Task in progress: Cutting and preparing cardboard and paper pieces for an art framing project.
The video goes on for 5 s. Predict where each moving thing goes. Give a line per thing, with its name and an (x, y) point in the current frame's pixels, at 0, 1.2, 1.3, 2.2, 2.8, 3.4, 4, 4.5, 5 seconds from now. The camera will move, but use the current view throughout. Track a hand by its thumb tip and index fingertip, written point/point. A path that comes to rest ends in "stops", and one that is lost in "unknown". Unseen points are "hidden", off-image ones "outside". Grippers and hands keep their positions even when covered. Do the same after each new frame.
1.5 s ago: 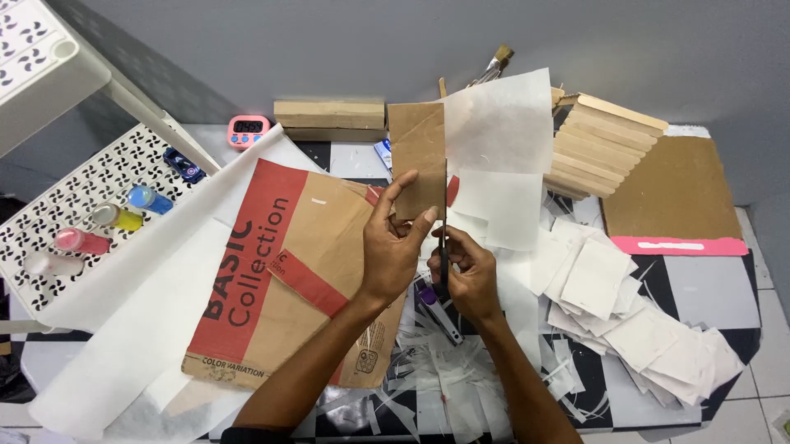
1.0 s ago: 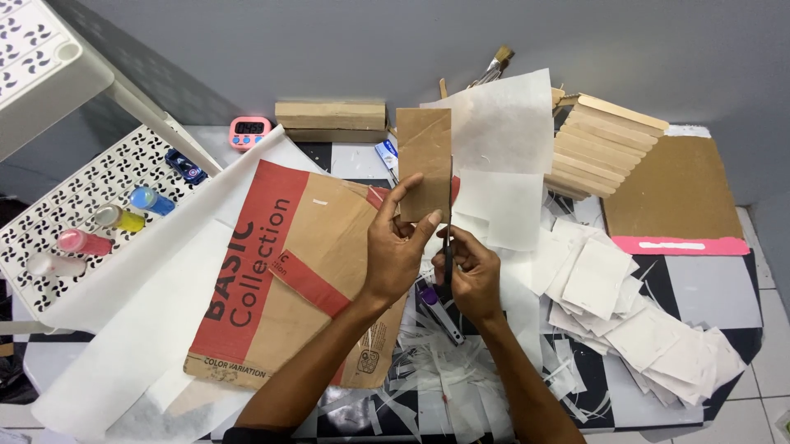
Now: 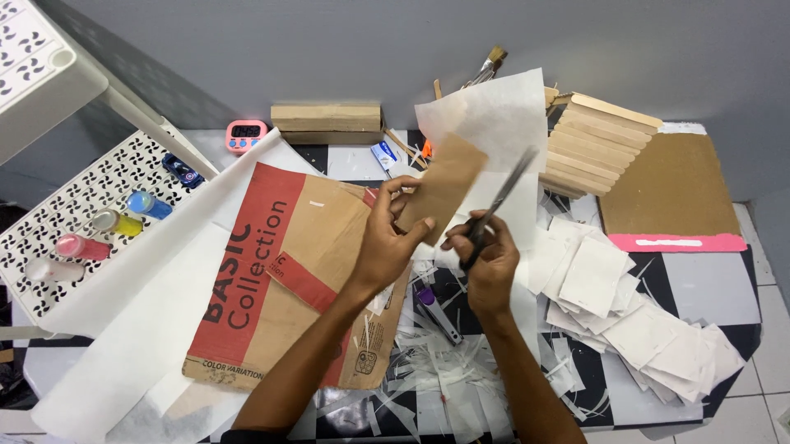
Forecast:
small brown cardboard rectangle: (441, 187) (430, 209) (423, 207) (419, 252) (444, 215) (388, 197) (380, 197) stops
black-handled scissors: (490, 215) (507, 217) (498, 216) (496, 211) (535, 217) (443, 232) stops
left hand: (431, 220)/(418, 180) (459, 232)/(455, 189) (453, 227)/(448, 184) (413, 274)/(404, 282) (488, 274)/(472, 211) (427, 210)/(402, 181) (424, 209)/(394, 185) stops
right hand: (451, 238)/(473, 211) (463, 231)/(487, 215) (450, 234)/(475, 215) (455, 236)/(476, 213) (490, 223)/(515, 212) (424, 256)/(425, 229) (416, 262)/(422, 234) stops

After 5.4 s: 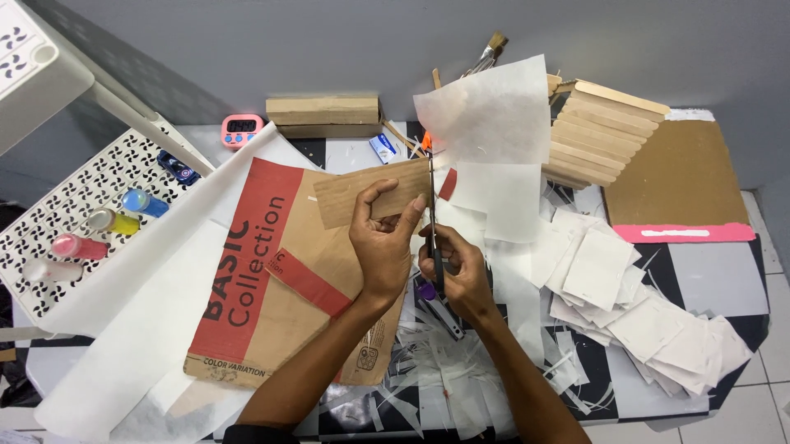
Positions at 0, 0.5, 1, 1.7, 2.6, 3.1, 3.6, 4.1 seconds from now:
small brown cardboard rectangle: (373, 192) (373, 194) (375, 194) (397, 195) (450, 215) (433, 208) (363, 189) (367, 196)
black-handled scissors: (433, 226) (431, 226) (430, 228) (498, 203) (545, 199) (524, 208) (427, 233) (422, 234)
left hand: (420, 201)/(389, 180) (420, 203)/(390, 184) (422, 203)/(393, 182) (435, 227)/(442, 202) (380, 190)/(394, 181) (473, 231)/(465, 185) (415, 197)/(390, 164) (418, 199)/(397, 176)
right hand: (417, 259)/(421, 235) (415, 260)/(421, 238) (418, 260)/(422, 236) (475, 220)/(484, 201) (494, 215)/(520, 200) (481, 223)/(506, 210) (407, 266)/(415, 234) (410, 264)/(413, 235)

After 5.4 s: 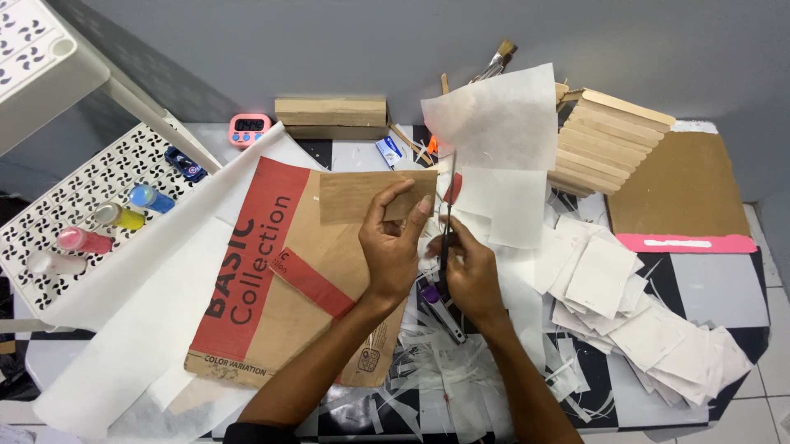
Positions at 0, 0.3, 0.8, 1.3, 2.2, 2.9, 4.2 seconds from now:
small brown cardboard rectangle: (377, 196) (339, 179) (352, 171) (406, 191) (405, 186) (369, 167) (430, 197)
black-handled scissors: (447, 224) (437, 226) (446, 246) stops
translucent white paper sheet: (499, 147) (499, 147) (499, 147) (504, 142) (524, 192) (651, 334) (427, 274)
left hand: (429, 203)/(410, 181) (385, 185)/(368, 159) (396, 185)/(381, 159) (438, 212)/(426, 180) (422, 205)/(404, 160) (373, 185)/(349, 153) (413, 206)/(390, 140)
right hand: (441, 244)/(438, 218) (446, 251)/(450, 236) (506, 229)/(515, 186) (530, 214)/(526, 192) (560, 179)/(558, 187) (704, 306)/(707, 259) (457, 171)/(466, 173)

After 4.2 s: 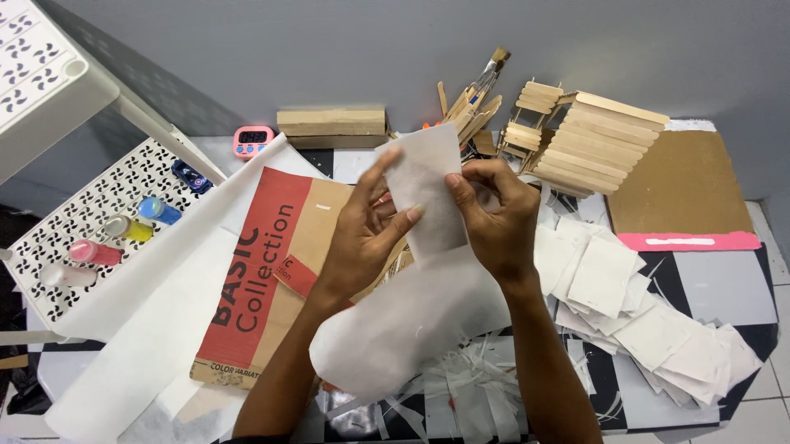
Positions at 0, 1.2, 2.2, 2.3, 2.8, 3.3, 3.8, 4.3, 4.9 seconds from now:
small brown cardboard rectangle: (427, 201) (418, 191) (432, 207) (433, 205) (366, 256) (384, 269) (467, 218) (484, 244) (488, 241)
translucent white paper sheet: (422, 274) (443, 256) (460, 260) (462, 261) (469, 214) (461, 188) (487, 209) (503, 242) (497, 235)
left hand: (411, 211)/(386, 148) (399, 204)/(377, 173) (399, 213)/(398, 183) (394, 210)/(397, 183) (367, 180)/(355, 140) (399, 207)/(373, 170) (410, 252)/(397, 222) (454, 308)/(490, 245) (453, 281)/(474, 233)
right hand: (452, 176)/(461, 177) (458, 219)/(473, 142) (473, 229)/(477, 148) (475, 229)/(482, 147) (548, 162)/(591, 83) (484, 186)/(490, 169) (516, 194)/(517, 175) (510, 202)/(498, 197) (506, 196)/(499, 188)

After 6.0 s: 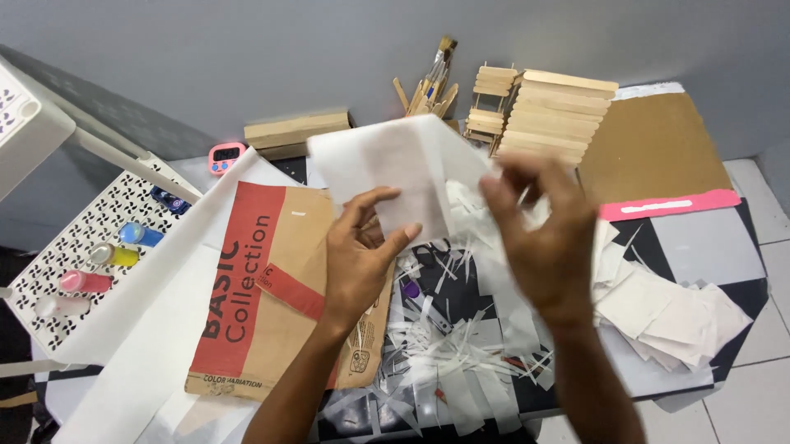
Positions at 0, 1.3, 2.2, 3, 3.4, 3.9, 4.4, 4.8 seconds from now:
small brown cardboard rectangle: (405, 185) (427, 215) (429, 215) (435, 210) (443, 208) (448, 204) (456, 185) (449, 196)
translucent white paper sheet: (407, 173) (436, 197) (439, 196) (434, 197) (443, 194) (446, 191) (459, 172) (446, 181)
left hand: (417, 230)/(398, 193) (395, 202)/(357, 179) (391, 190)/(362, 176) (392, 195)/(393, 186) (411, 217)/(401, 189) (404, 207)/(401, 180) (474, 296)/(459, 205) (451, 252)/(415, 176)
right hand: (490, 179)/(493, 164) (468, 246)/(469, 228) (471, 241)/(478, 225) (471, 245)/(478, 229) (480, 241)/(488, 226) (487, 239)/(495, 224) (491, 230)/(506, 214) (489, 235)/(498, 218)

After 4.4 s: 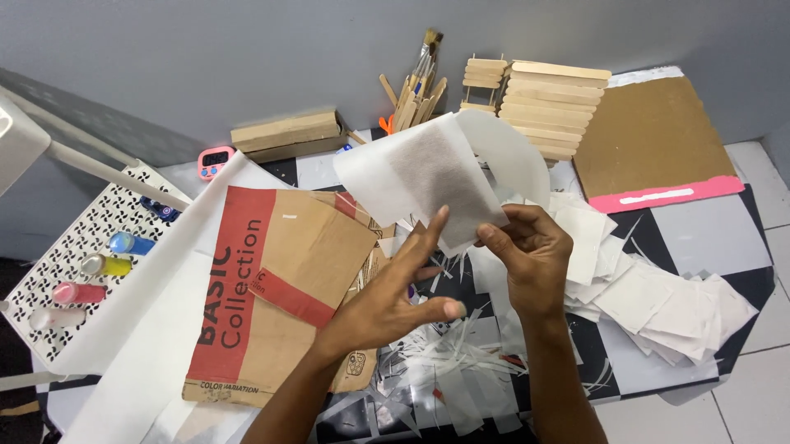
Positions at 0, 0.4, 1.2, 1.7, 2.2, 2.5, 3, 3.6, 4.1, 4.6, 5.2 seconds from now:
small brown cardboard rectangle: (442, 186) (436, 197) (426, 198) (422, 199) (423, 202) (426, 205) (428, 210) (377, 180) (375, 178) (379, 183) (388, 185)
translucent white paper sheet: (444, 173) (433, 181) (421, 181) (414, 181) (416, 183) (418, 186) (419, 189) (368, 168) (366, 168) (370, 172) (376, 174)
purple and grey stapler: (418, 310) (418, 310) (418, 310) (418, 310) hidden hidden hidden (413, 302) (441, 253) (454, 249) (451, 239)
left hand: (459, 304)/(444, 208) (440, 255)/(400, 178) (431, 253)/(388, 170) (432, 257)/(384, 185) (437, 258)/(386, 186) (438, 263)/(389, 189) (441, 265)/(413, 196) (406, 237)/(369, 169) (399, 232)/(360, 166) (400, 235)/(368, 171) (405, 238)/(375, 174)
right hand: (482, 230)/(496, 213) (480, 236)/(489, 218) (479, 241)/(484, 223) (484, 237)/(489, 229) (495, 238)/(495, 225) (495, 236)/(495, 225) (494, 240)/(495, 232) (409, 316)/(417, 288) (436, 258)/(426, 240) (460, 235)/(434, 231) (462, 238)/(432, 229)

